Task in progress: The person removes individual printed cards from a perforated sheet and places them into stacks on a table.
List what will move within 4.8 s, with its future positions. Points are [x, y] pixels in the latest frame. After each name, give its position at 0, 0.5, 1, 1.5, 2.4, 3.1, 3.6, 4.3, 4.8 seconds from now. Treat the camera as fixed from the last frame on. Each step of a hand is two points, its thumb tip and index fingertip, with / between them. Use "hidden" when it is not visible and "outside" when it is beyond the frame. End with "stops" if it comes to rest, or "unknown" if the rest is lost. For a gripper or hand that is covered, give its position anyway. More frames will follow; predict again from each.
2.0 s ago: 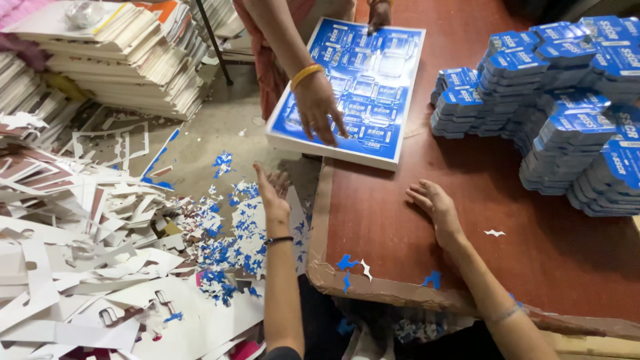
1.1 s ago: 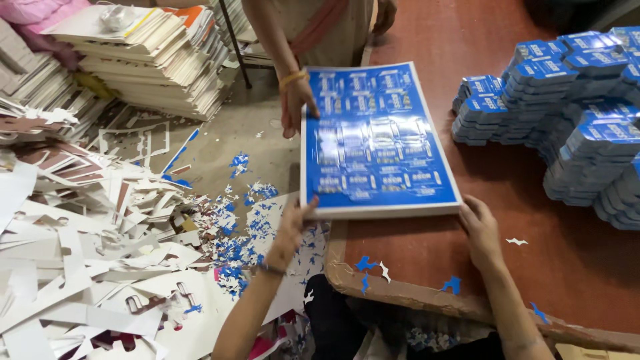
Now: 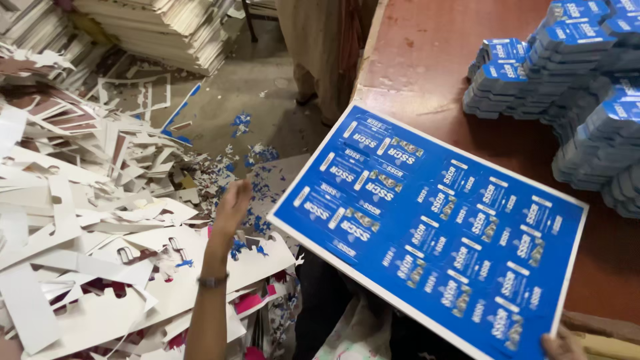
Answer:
stack of blue printed perforated sheets: [430, 230] [426, 248] [416, 238] [416, 245] [410, 250] [403, 254] [403, 235] [411, 242] [419, 236]
left hand: [247, 189]/[247, 192] [302, 264]/[287, 262] [310, 201]/[298, 198] [311, 207]/[297, 211] [312, 204]/[297, 204] [319, 163]/[309, 168] [292, 151]/[312, 159] [307, 167]/[307, 170] [306, 149]/[310, 170]
right hand: [532, 324]/[540, 311] [568, 303]/[567, 294] [464, 202]/[479, 181] [526, 253]/[553, 252] [514, 154]/[523, 156] [344, 162]/[348, 163] [343, 160]/[347, 161] [339, 158]/[349, 156] [342, 148]/[344, 156]

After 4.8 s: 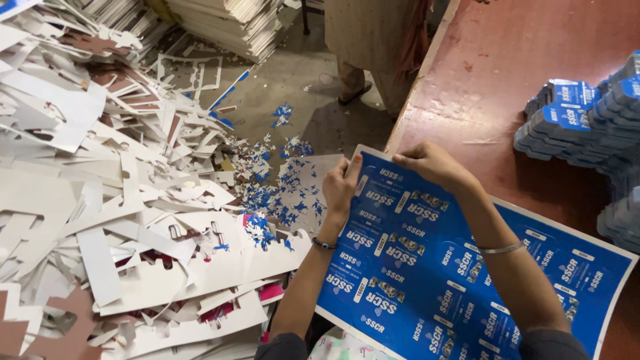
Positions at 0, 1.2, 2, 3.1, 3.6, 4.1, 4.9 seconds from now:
stack of blue printed perforated sheets: [468, 272] [460, 271] [463, 268] [468, 274] [453, 280] [459, 283] [448, 286]
bundle of blue die-cut cards: hidden [396, 197] [380, 201] [404, 208] [390, 205] [374, 215] [318, 163]
left hand: [358, 155]/[357, 175] [357, 152]/[370, 160] [353, 174]/[351, 187] [417, 223]/[410, 202] [428, 159]/[437, 191] [321, 175]/[345, 202] [355, 161]/[362, 168]
right hand: [396, 158]/[396, 165] [348, 184]/[365, 178] [375, 173]/[387, 184] [419, 169]/[421, 162] [414, 201]/[416, 191] [404, 181]/[411, 187] [417, 172]/[419, 175]

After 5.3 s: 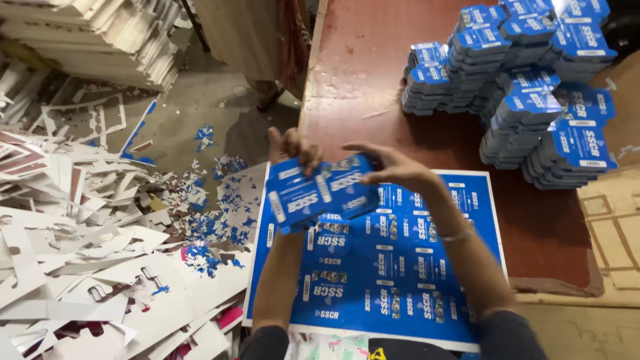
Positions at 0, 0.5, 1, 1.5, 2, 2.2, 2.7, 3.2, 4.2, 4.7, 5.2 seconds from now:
bundle of blue die-cut cards: [323, 190] [425, 188] [414, 172] [402, 165] [406, 176] [398, 164] [420, 190] [466, 169] [590, 102] [589, 102] hidden
left hand: [271, 129]/[293, 154] [401, 197]/[400, 169] [393, 167]/[387, 163] [381, 162]/[375, 159] [383, 166]/[380, 162] [374, 162]/[372, 158] [400, 196]/[389, 180] [427, 185]/[425, 180] [464, 228]/[458, 228] [462, 233]/[455, 233] [346, 184]/[348, 178]
right hand: [365, 178]/[347, 148] [440, 208]/[455, 182] [439, 189]/[440, 183] [443, 191]/[428, 188] [411, 217]/[412, 221] [412, 250]/[408, 244] [447, 208]/[448, 190] [457, 208]/[456, 192] [600, 117]/[618, 109] [560, 97]/[571, 76] unknown

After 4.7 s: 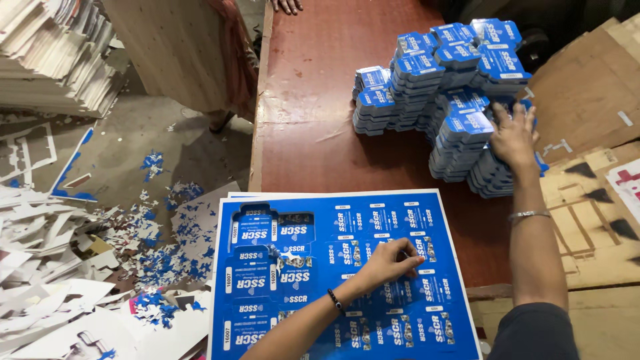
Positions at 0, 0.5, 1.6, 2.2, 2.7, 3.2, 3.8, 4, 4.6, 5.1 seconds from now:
stack of blue printed perforated sheets: [340, 278] [340, 278] [341, 284] [331, 292] [329, 295] [341, 289] [354, 291] stops
bundle of blue die-cut cards: [512, 130] hidden hidden hidden hidden hidden [531, 148] stops
single blue card with gray back: hidden hidden hidden [260, 238] [262, 232] [365, 197] [420, 241] [388, 259] [376, 277] [393, 274]
left hand: [421, 260]/[415, 260] [303, 223]/[306, 216] [242, 233]/[221, 233] [224, 240]/[240, 242] [228, 239]/[243, 241] [239, 237]/[252, 245] [259, 244]/[234, 226] [364, 279]/[360, 252] [389, 285]/[390, 267] [399, 293]/[412, 265]

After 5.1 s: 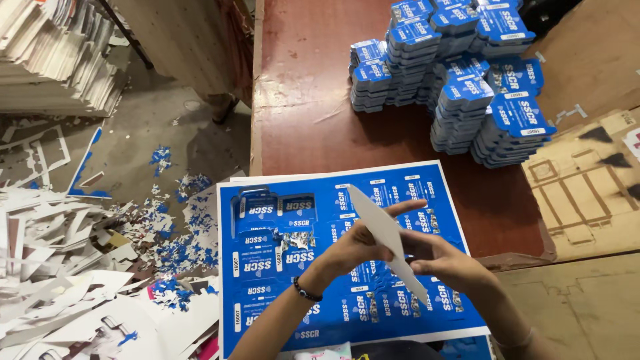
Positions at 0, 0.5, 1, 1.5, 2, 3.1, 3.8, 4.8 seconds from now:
single blue card with gray back: [388, 243] [457, 152] [571, 160] [385, 234] [542, 100] hidden hidden [517, 99]
bundle of blue die-cut cards: hidden hidden hidden hidden hidden hidden [275, 263] [288, 257]
left hand: [393, 260]/[405, 232] [356, 235]/[359, 216] [268, 246]/[273, 236] [344, 241]/[343, 234] [279, 249]/[269, 230] [229, 257]/[226, 253] [240, 219]/[227, 226] [248, 213]/[241, 223]
right hand: [420, 268]/[393, 240] [485, 197]/[481, 186] [516, 180]/[512, 174] [446, 232]/[439, 215] [572, 126]/[583, 122] [413, 169]/[412, 164] [237, 261]/[252, 242] [247, 284]/[252, 281]

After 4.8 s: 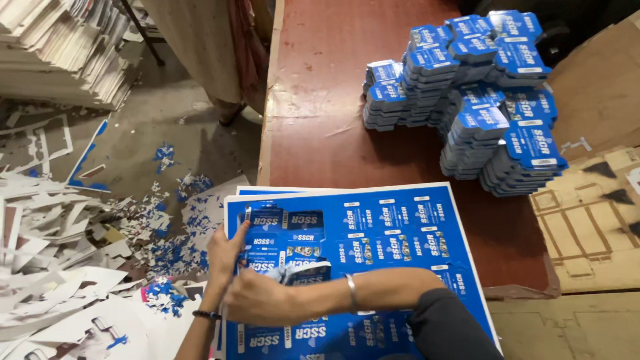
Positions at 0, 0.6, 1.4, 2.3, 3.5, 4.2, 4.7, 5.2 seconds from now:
stack of blue printed perforated sheets: [350, 275] [357, 269] [355, 257] [355, 272] stops
bundle of blue die-cut cards: [288, 274] [286, 266] [331, 297] [371, 297] [359, 223] [356, 222] [366, 218] [376, 204]
left hand: [246, 226]/[239, 235] [212, 266]/[230, 266] [223, 261]/[225, 271] [359, 316]/[360, 264] [343, 204]/[360, 200] [347, 226]/[348, 212] [349, 223]/[348, 211] [347, 219]/[342, 208]
right hand: [244, 302]/[250, 299] [247, 298]/[248, 286] [347, 323]/[342, 313] [354, 316]/[357, 260] [384, 248]/[378, 224] [373, 229]/[372, 214] [383, 201]/[385, 203] [379, 206]/[379, 183]

